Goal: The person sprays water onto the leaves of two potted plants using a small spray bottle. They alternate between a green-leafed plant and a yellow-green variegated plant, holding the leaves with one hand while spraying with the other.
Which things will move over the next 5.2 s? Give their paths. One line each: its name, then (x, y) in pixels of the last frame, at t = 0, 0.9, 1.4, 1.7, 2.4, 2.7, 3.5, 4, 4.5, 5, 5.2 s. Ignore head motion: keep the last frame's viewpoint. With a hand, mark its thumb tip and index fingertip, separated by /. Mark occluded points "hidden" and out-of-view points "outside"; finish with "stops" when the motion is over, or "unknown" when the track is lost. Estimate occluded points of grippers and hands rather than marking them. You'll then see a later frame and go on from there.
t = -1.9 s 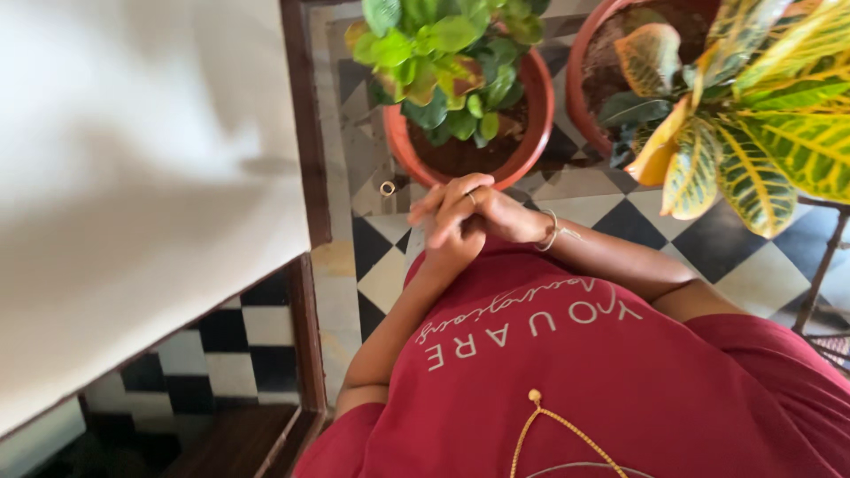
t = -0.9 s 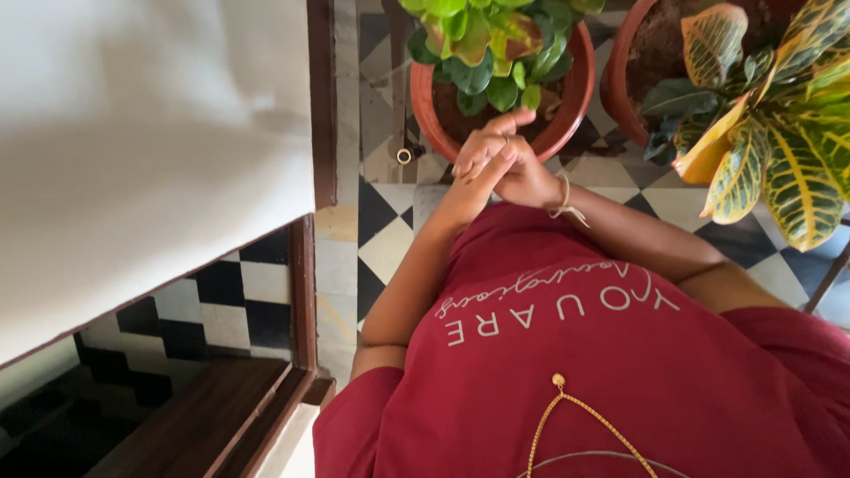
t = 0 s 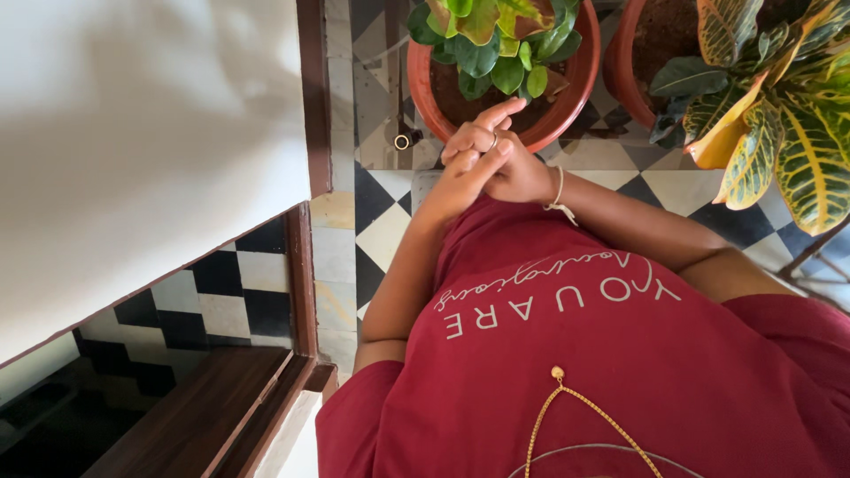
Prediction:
left hand: (507, 144)/(518, 120) (491, 126)/(499, 96) (471, 125)/(486, 118) (467, 129)/(480, 112) (457, 129)/(480, 116) (457, 130)/(477, 125) (470, 143)/(472, 156) (495, 152)/(497, 146) (435, 128)/(446, 108) (386, 133)/(374, 110) (411, 141)/(392, 113)
right hand: (469, 169)/(455, 153) (458, 162)/(448, 138) (459, 145)/(445, 125) (459, 143)/(447, 120) (464, 144)/(460, 125) (471, 150)/(467, 136) (463, 163)/(463, 143) (474, 174)/(474, 156) (494, 128)/(461, 114) (615, 198)/(619, 190) (687, 209)/(686, 214)

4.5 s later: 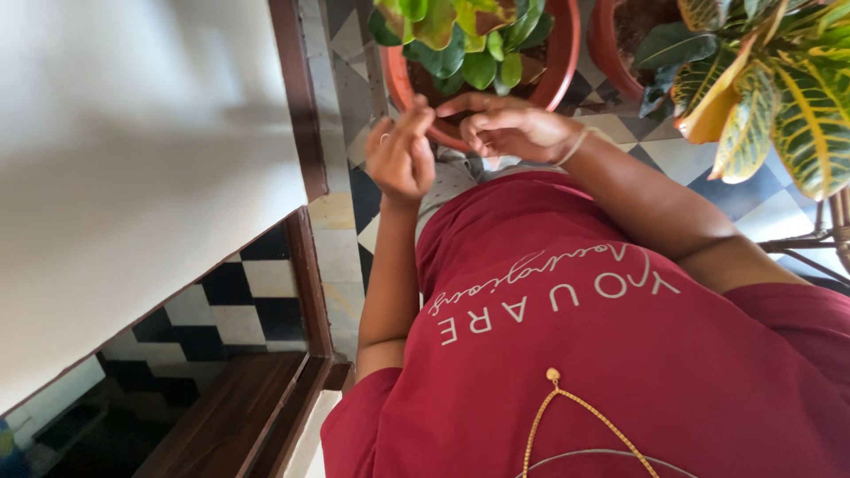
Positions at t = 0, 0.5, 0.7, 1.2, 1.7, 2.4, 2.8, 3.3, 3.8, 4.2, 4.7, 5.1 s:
small dark spray bottle with gold collar: (389, 146) (389, 146) (388, 138) (393, 144) (385, 118) (422, 134) (444, 130) (713, 64) outside (819, 47) (733, 51) (640, 80)
left hand: (416, 133)/(425, 110) (374, 138)/(359, 117) (400, 142)/(378, 116) (406, 142)/(392, 126) (370, 114)/(362, 119) (429, 108)/(405, 125) (415, 133)/(402, 133) (415, 125)/(411, 124) (422, 124)/(413, 118) (498, 29)/(483, 34) (446, 71)/(447, 83) (433, 87)/(437, 101)
right hand: (477, 124)/(444, 113) (614, 177)/(617, 167) (690, 179)/(690, 184) (707, 207)/(704, 205) (715, 187)/(719, 178) (441, 169)/(412, 100) (456, 173)/(437, 108) (797, 28)/outside outside outside (764, 15)/outside (611, 73)/(616, 9)

